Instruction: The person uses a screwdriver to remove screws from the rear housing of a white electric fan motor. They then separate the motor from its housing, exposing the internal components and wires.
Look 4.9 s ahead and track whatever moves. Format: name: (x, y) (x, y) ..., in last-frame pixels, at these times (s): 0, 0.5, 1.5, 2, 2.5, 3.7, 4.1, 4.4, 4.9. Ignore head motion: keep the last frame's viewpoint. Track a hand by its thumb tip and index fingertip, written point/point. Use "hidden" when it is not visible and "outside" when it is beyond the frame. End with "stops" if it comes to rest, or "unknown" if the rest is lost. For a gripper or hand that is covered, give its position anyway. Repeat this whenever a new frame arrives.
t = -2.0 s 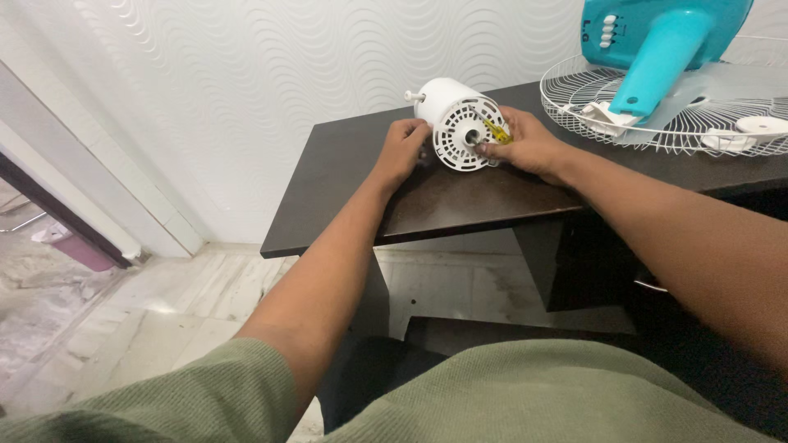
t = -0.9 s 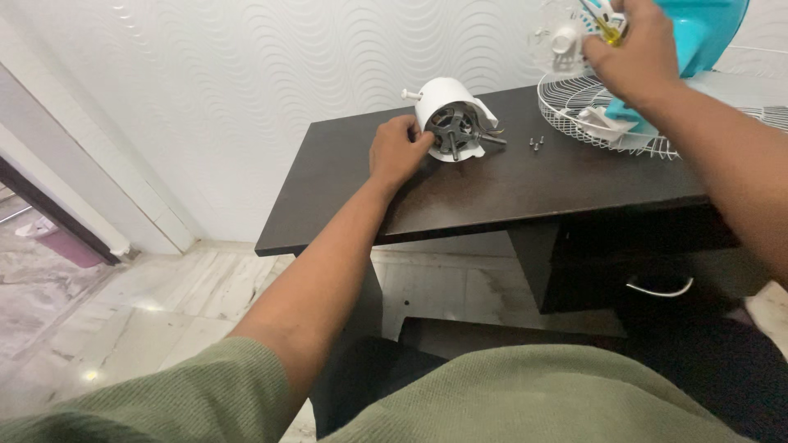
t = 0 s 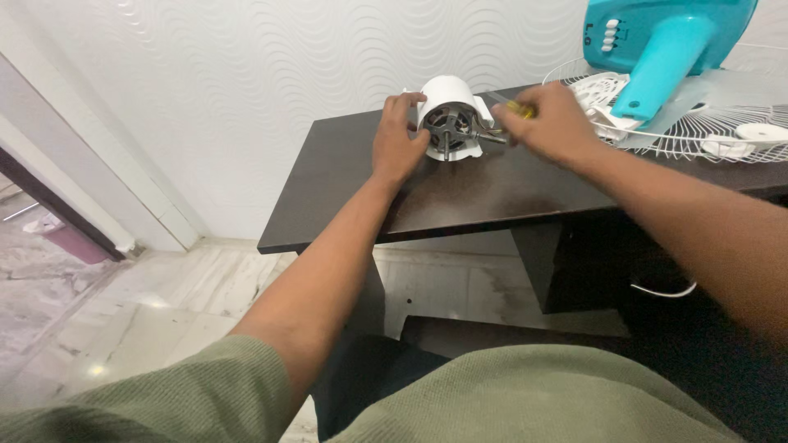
white cylindrical motor housing: (448, 103) (447, 102) (445, 105) (433, 120) (440, 124) (449, 125) (438, 119) (442, 120) (428, 116)
yellow-handled screwdriver: (516, 107) (464, 137) (477, 127) (490, 122) (497, 119) (515, 128) (517, 130) (522, 128) (525, 129)
grey metal fan motor: (451, 127) (447, 123) (458, 119) (455, 132) (468, 135) (485, 131) (478, 126) (486, 127) (480, 120)
white oscillation knob with black gear cover: (409, 94) (407, 93) (403, 92) (391, 117) (404, 111) hidden hidden hidden hidden
left hand: (422, 135)/(423, 99) (420, 132)/(432, 91) (452, 133)/(412, 80) (371, 101)/(382, 98) (386, 94)/(416, 105) (406, 103)/(418, 110) (406, 106)/(410, 107) (410, 109)/(408, 98) (408, 113)/(393, 97)
right hand: (497, 113)/(511, 130) (444, 144)/(462, 155) (467, 133)/(472, 149) (476, 132)/(470, 149) (481, 126)/(474, 144) (498, 121)/(487, 134) (502, 119)/(491, 134) (507, 119)/(495, 133) (511, 119)/(498, 132)

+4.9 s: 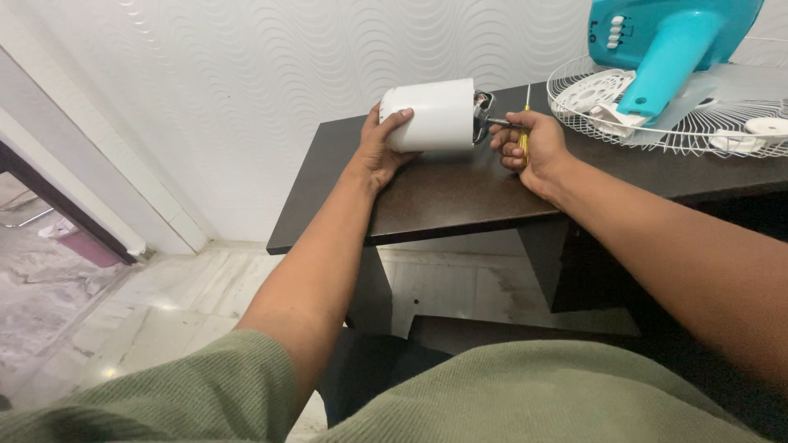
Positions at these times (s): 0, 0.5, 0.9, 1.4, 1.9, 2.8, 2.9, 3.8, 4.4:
white cylindrical motor housing: (428, 116) (412, 113) (387, 119) (377, 128) (392, 115) (399, 113) (393, 110) stops
yellow-handled screwdriver: (526, 127) (522, 126) (523, 128) (527, 128) (529, 116) (495, 124) stops
grey metal fan motor: (480, 118) (464, 123) (459, 131) (459, 135) (471, 126) stops
left hand: (408, 113)/(393, 97) (377, 90)/(379, 99) (356, 98)/(349, 106) (344, 110)/(329, 104) (421, 128)/(382, 90) (425, 106)/(415, 96) (460, 126)/(442, 122) (434, 140)/(421, 126) (439, 136)/(434, 135)
right hand: (511, 117)/(499, 130) (508, 118)/(496, 135) (509, 119)/(499, 135) (515, 116)/(500, 136) (511, 117)/(501, 125) (480, 139)/(480, 138) (481, 136)/(481, 137) (485, 140)/(484, 134) (488, 139)/(485, 135)

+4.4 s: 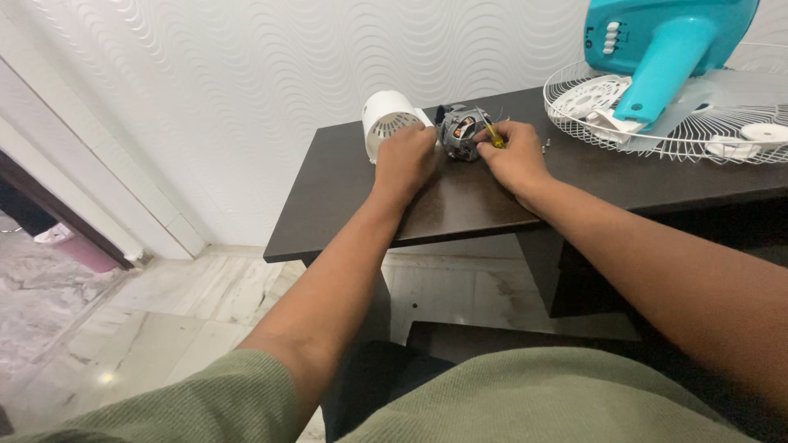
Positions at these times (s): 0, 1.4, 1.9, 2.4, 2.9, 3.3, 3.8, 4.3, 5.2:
yellow-handled screwdriver: (494, 133) (563, 68) (596, 70) (597, 73) (586, 83) (581, 82) (496, 142) (498, 139) (520, 123)
white oscillation knob with black gear cover: hidden (538, 73) (583, 83) (582, 83) (570, 85) (551, 95) stops
left hand: (434, 143)/(428, 143) (430, 112)/(430, 91) (411, 130)/(416, 117) (414, 129)/(414, 114) (424, 132)/(426, 114) (427, 133)/(427, 113) (439, 137)/(440, 116) (448, 153)/(454, 106) (426, 140)/(429, 122)
right hand: (482, 146)/(479, 142) (534, 61)/(542, 58) (589, 92)/(601, 64) (592, 99)/(601, 79) (586, 102)/(590, 83) (574, 92)/(585, 80) (480, 152)/(497, 161) (476, 141)/(494, 146) (506, 127)/(517, 111)

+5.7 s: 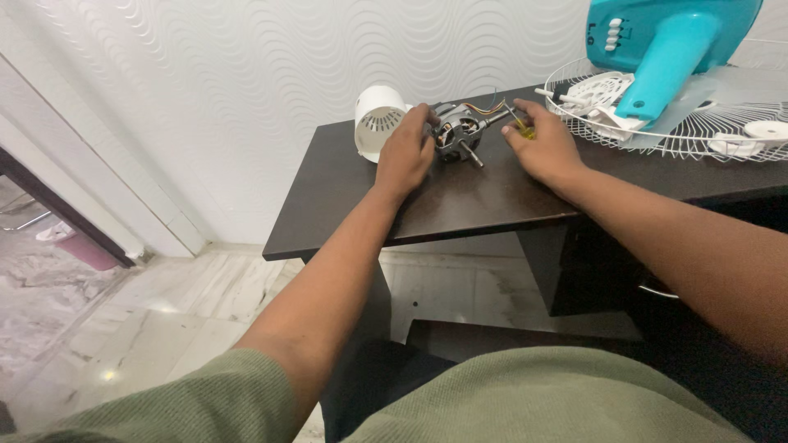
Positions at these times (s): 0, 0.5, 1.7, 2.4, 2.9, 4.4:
yellow-handled screwdriver: (520, 123) (542, 114) (521, 124) (552, 105) (522, 117) (527, 132)
left hand: (426, 137)/(430, 120) (446, 124)/(434, 123) (438, 120)/(428, 118) (460, 154)/(452, 112) (475, 136)/(443, 113) (474, 119)/(437, 110)
right hand: (506, 130)/(517, 103) (516, 128)/(521, 120) (491, 143)/(493, 144) (530, 105)/(532, 112) (522, 129)/(530, 112) (515, 136)/(519, 125)

